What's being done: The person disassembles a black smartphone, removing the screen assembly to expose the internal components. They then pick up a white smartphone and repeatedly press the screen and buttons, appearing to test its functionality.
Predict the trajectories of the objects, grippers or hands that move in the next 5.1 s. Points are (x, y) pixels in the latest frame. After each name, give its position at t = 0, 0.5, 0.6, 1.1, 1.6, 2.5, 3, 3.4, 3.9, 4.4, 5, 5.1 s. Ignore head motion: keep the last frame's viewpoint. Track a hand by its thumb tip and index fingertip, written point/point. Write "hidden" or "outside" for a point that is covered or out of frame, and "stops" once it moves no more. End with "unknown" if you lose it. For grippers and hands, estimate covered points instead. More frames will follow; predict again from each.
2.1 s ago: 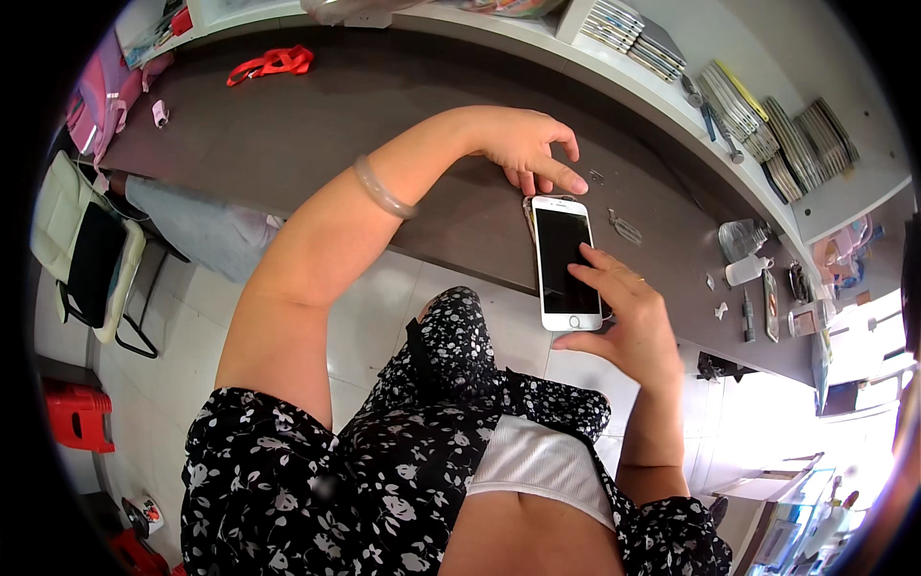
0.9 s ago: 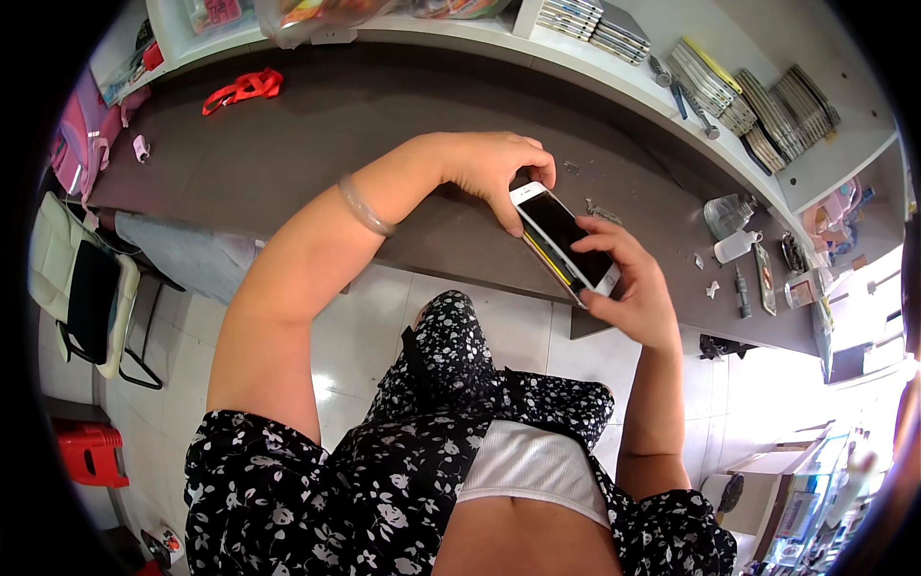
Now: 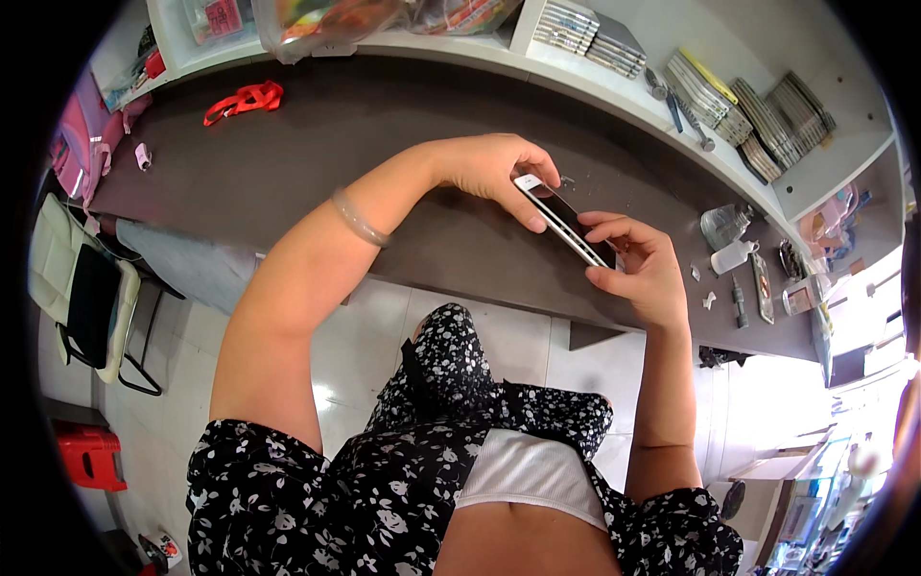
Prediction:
white smartphone: (567, 226) (571, 131) (571, 142) (568, 142) (580, 146) (580, 148) (585, 150) (590, 152) (584, 151) (576, 150) stops
left hand: (531, 230)/(553, 189) (568, 134)/(554, 52) (574, 162)/(558, 63) (573, 173)/(559, 62) (571, 171)/(559, 65) (568, 176)/(557, 68) (562, 180)/(560, 73) (563, 187)/(567, 75) (570, 188)/(564, 71) (572, 186)/(560, 69) (567, 176)/(559, 80) (567, 168)/(566, 90)
right hand: (589, 279)/(588, 237) (574, 223)/(582, 144) (574, 234)/(582, 158) (572, 235)/(581, 169) (592, 222)/(593, 170) (598, 224)/(590, 170) (612, 222)/(597, 170) (617, 224)/(603, 172) (599, 228)/(592, 175) (587, 233)/(582, 176) (583, 229)/(575, 174) (589, 214)/(575, 177)

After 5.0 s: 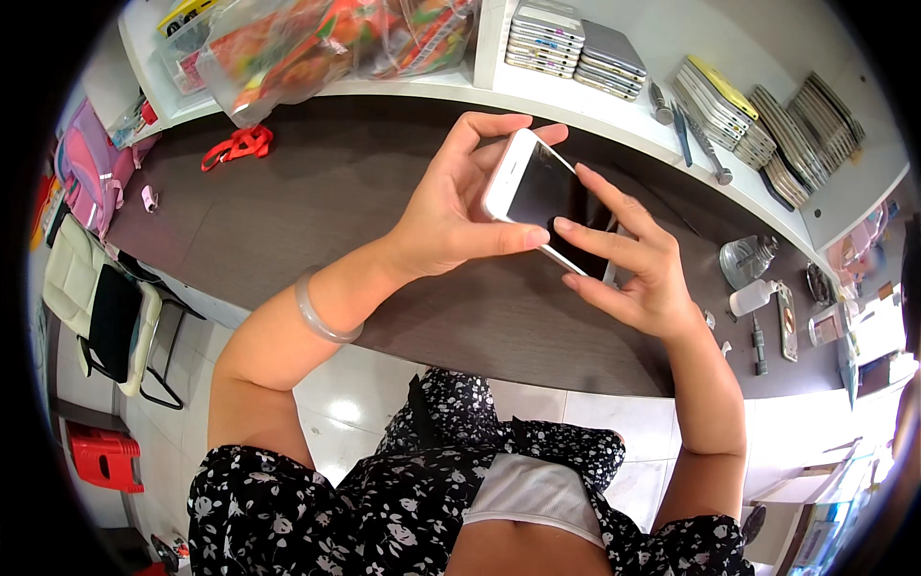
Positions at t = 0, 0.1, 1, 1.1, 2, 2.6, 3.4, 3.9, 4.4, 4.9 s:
white smartphone: (554, 203) (555, 204) (556, 235) (556, 224) (572, 199) (571, 202) (564, 205) (557, 182) (553, 179) (561, 193)
left hand: (541, 239)/(534, 115) (541, 228)/(543, 125) (544, 201)/(544, 200) (537, 184)/(537, 184) (549, 225)/(533, 173) (545, 226)/(534, 178) (551, 230)/(539, 170) (538, 195)/(525, 150) (536, 198)/(523, 146) (543, 205)/(532, 158)
right hand: (574, 285)/(558, 229) (583, 266)/(560, 229) (601, 218)/(601, 224) (617, 199)/(602, 215) (578, 239)/(620, 153) (584, 233)/(612, 170) (587, 241)/(597, 181) (641, 190)/(612, 164) (623, 216)/(615, 158) (642, 186)/(605, 161)

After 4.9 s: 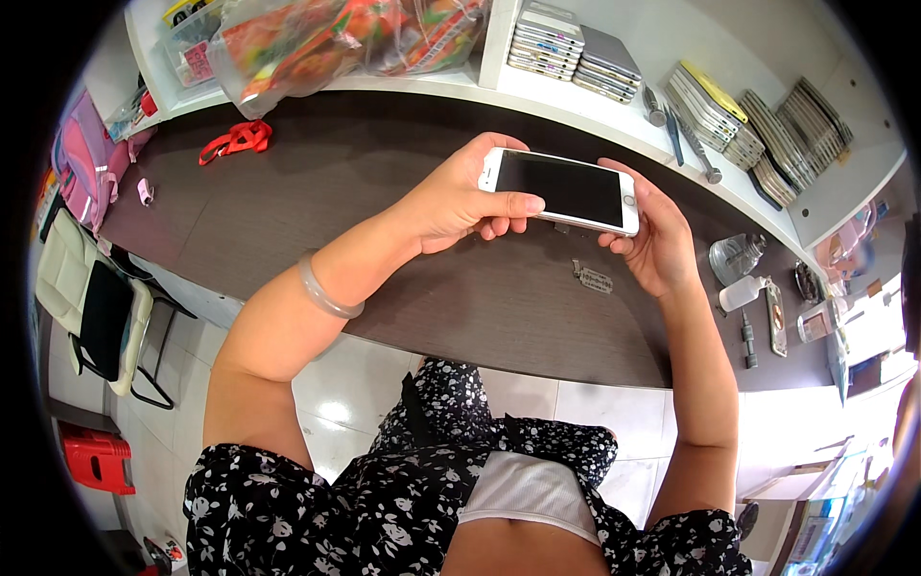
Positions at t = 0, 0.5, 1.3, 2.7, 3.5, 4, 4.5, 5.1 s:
white smartphone: (558, 190) (559, 197) (559, 201) (559, 209) stops
left hand: (542, 201)/(530, 157) (537, 193)/(530, 171) (538, 189)/(529, 176) stops
right hand: (636, 184)/(600, 160) (644, 178)/(595, 166) (628, 195)/(591, 170) (619, 197)/(589, 171) (618, 199)/(589, 172) (614, 200)/(586, 175) stops

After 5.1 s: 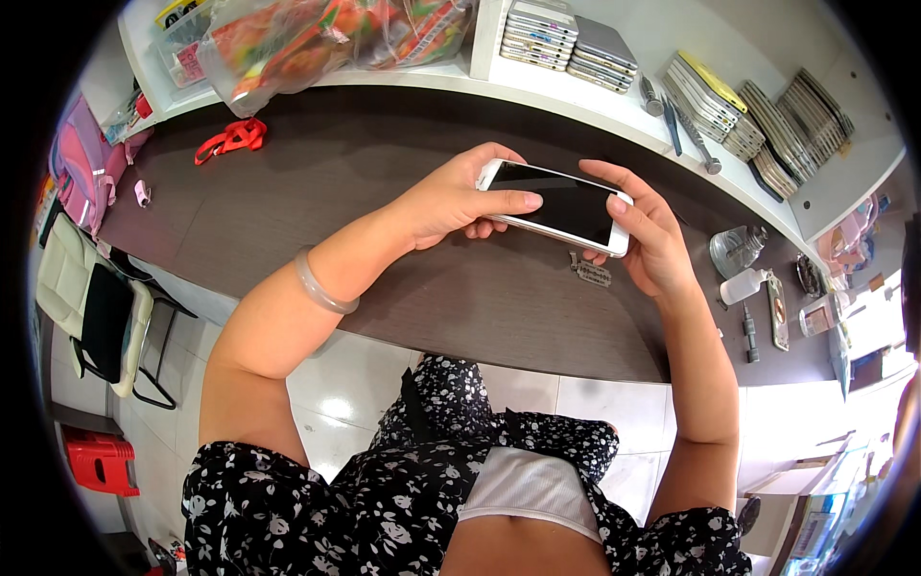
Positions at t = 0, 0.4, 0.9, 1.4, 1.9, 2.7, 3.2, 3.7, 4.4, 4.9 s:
right hand: (606, 195)/(581, 169) (605, 196)/(580, 169) (604, 195)/(580, 171) (603, 196)/(580, 173) (602, 196)/(577, 174) (605, 192)/(578, 175) (615, 177)/(577, 175) (613, 176)/(576, 175) (607, 179)/(572, 180) (611, 205)/(575, 182)

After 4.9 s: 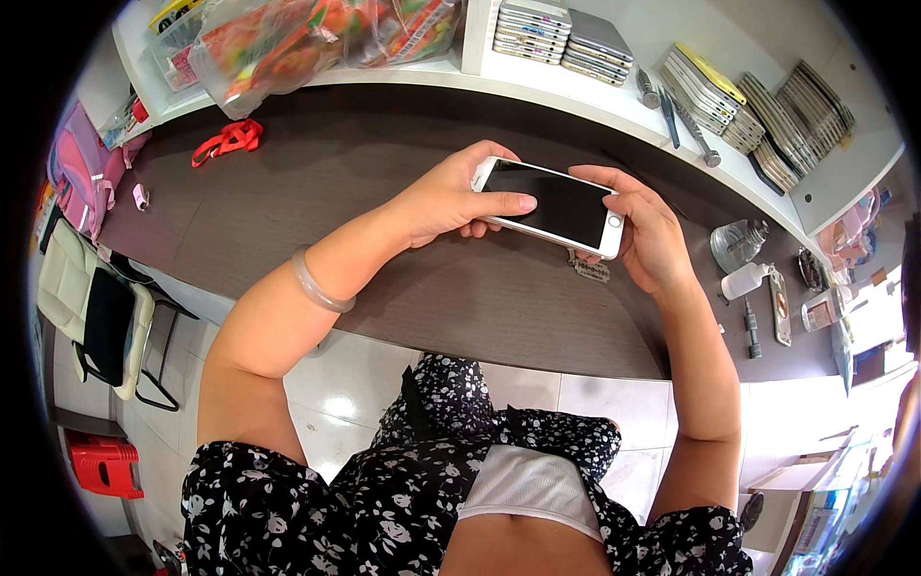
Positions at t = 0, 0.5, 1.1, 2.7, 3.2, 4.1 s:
left hand: (539, 203)/(519, 174) (538, 205)/(522, 159) (514, 157)/(514, 160) (524, 169)/(517, 162) (535, 196)/(517, 162) (534, 200)/(517, 164)
right hand: (608, 199)/(571, 176) (603, 202)/(572, 172) (582, 194)/(567, 178) (573, 206)/(563, 183) stops

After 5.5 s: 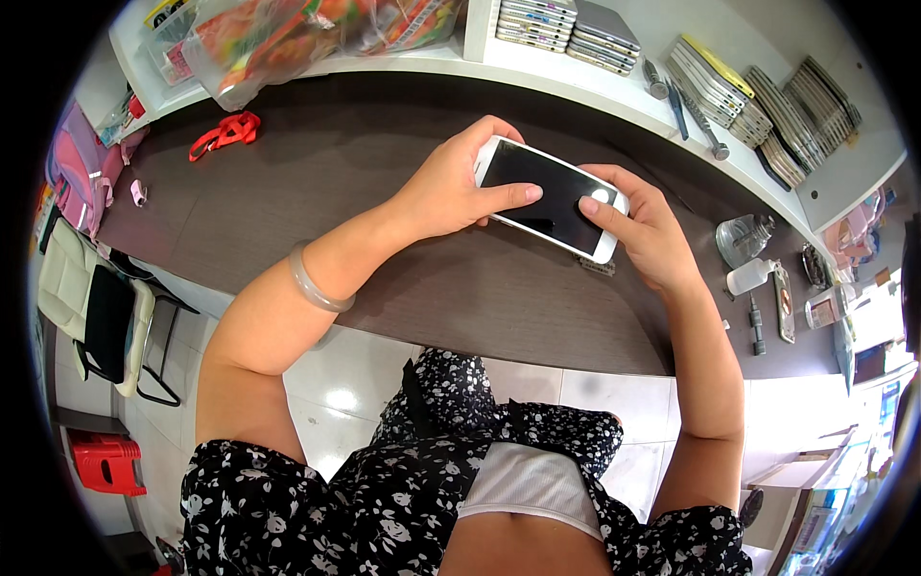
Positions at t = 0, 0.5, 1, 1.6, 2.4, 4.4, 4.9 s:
left hand: (538, 192)/(521, 152) (539, 193)/(522, 153) (540, 192)/(520, 154) (538, 193)/(521, 153) (540, 193)/(521, 153) (519, 239)/(538, 161) (526, 242)/(522, 155)

